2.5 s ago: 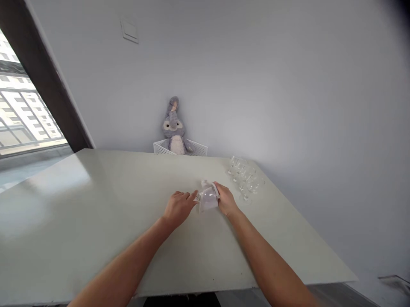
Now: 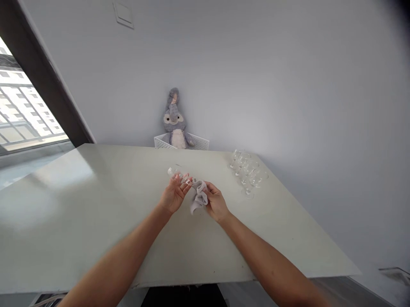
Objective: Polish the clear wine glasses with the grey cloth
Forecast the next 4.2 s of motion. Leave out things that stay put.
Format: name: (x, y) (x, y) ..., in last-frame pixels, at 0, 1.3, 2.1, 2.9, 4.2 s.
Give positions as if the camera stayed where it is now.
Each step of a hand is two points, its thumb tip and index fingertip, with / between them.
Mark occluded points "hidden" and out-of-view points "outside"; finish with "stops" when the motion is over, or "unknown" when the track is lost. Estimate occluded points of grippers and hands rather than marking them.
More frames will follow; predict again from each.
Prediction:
grey cloth: (199, 197) (193, 226) (193, 226) (190, 228) (199, 195)
clear wine glass: (184, 179) (196, 188) (263, 195) (256, 197) (256, 197)
left hand: (179, 176)/(181, 174) (200, 196)/(190, 175) (193, 187)/(187, 174) (197, 192)/(193, 177) (172, 179)/(169, 174)
right hand: (202, 189)/(200, 184) (199, 194)/(200, 189) (257, 197)/(261, 197) (201, 214)/(203, 210) (196, 198)/(191, 189)

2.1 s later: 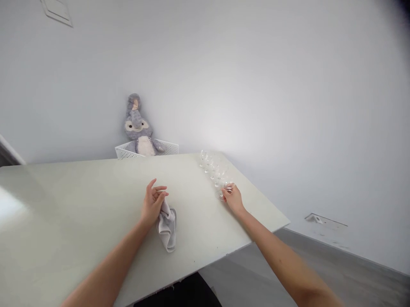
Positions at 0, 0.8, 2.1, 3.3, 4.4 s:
grey cloth: (168, 227) (166, 231) (173, 199) (200, 230) (200, 230)
left hand: (165, 192)/(157, 180) (169, 195)/(164, 182) (142, 189)/(138, 184) (151, 192)/(155, 193) (179, 213)/(184, 199)
right hand: (222, 188)/(226, 188) (175, 215)/(177, 212) (170, 202)/(164, 196) (152, 212)/(145, 204) (233, 172)/(225, 173)

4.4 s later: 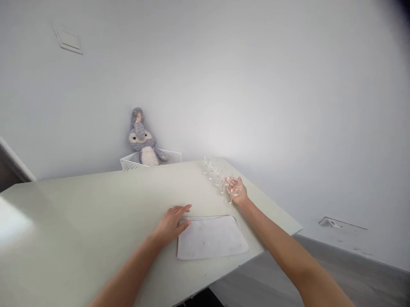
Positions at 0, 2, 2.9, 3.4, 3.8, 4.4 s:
clear wine glass: (231, 190) (114, 216) stops
clear wine glass: hidden (204, 170) (210, 169) (203, 171) (179, 181) (148, 192)
clear wine glass: hidden (208, 166) (206, 166) (197, 168) (171, 178) hidden
right hand: (239, 177)/(230, 178) (157, 175)/(149, 181) (209, 177)/(213, 166) (197, 176)/(200, 166) (173, 189)/(176, 175) (142, 203)/(145, 185)

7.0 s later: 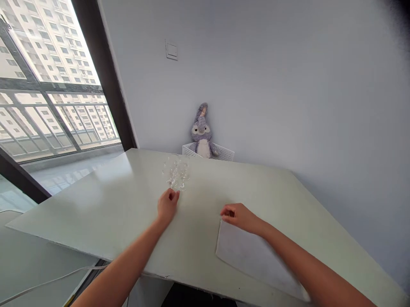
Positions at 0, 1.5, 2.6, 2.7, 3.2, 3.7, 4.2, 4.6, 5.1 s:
grey cloth: (256, 256) (256, 256) (232, 178) (247, 176) (299, 204) (228, 218) (222, 227) (223, 228) (234, 226)
clear wine glass: (183, 175) (183, 175) hidden hidden hidden hidden hidden (180, 176) (195, 185)
left hand: (178, 191)/(176, 197) (174, 185)/(166, 179) (186, 191)/(186, 185) (186, 190)/(187, 185) (193, 191)/(192, 185) (192, 194)/(194, 190) (171, 187)/(171, 188) (160, 180)/(171, 178) (191, 182)/(194, 180)
right hand: (224, 216)/(222, 218) (244, 252)/(237, 250) (223, 175)/(222, 170) (239, 173)/(238, 170) (287, 196)/(287, 191) (216, 219)/(210, 207) (212, 230)/(205, 217) (212, 231)/(205, 217) (224, 206)/(222, 212)

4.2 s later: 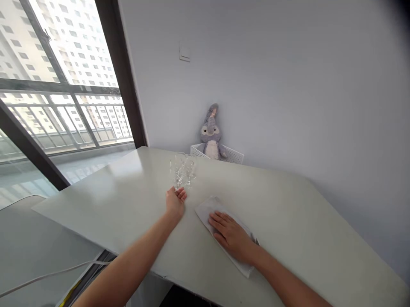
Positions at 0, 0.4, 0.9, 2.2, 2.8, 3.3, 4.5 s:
grey cloth: (225, 233) (226, 234) (236, 232) (238, 220) (242, 224) (245, 222) (241, 209)
clear wine glass: hidden (185, 176) (200, 186) (233, 193) (234, 193) (235, 193) (235, 197)
left hand: (175, 186)/(176, 187) (166, 178)/(176, 177) (196, 182)/(199, 181) (235, 202)/(236, 189) (236, 202)/(237, 188) (236, 201)/(238, 188) (237, 200)/(240, 199)
right hand: (215, 234)/(208, 219) (215, 235)/(208, 219) (229, 211)/(227, 216) (240, 206)/(233, 205) (240, 208)/(232, 206) (237, 210)/(230, 205) (246, 211)/(239, 194)

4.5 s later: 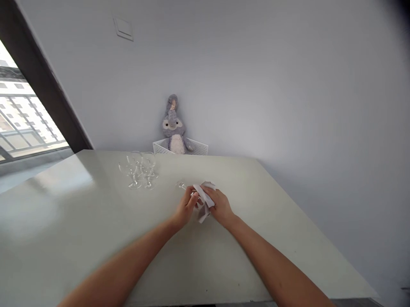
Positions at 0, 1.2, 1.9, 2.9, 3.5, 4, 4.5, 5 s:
grey cloth: (205, 200) (193, 211) (195, 233) (195, 233) (191, 233) (202, 206) (207, 194) (203, 201)
clear wine glass: (194, 191) (198, 184) (202, 188) (234, 162) stops
clear wine glass: hidden hidden (146, 171) (146, 171) (146, 171) (149, 173) (187, 184) (193, 191)
left hand: (198, 194)/(201, 191) (190, 193)/(190, 186) (196, 198)/(197, 189) (180, 187)/(180, 186) (140, 182)/(140, 180) (142, 175)/(154, 174) (187, 186)/(186, 182) (199, 198)/(198, 186)
right hand: (208, 202)/(199, 187) (204, 192)/(196, 193) (194, 195)/(194, 190) (233, 165)/(235, 165) (179, 233)/(183, 219) (208, 200)/(210, 197) (216, 190)/(211, 193) (206, 199)/(198, 200)

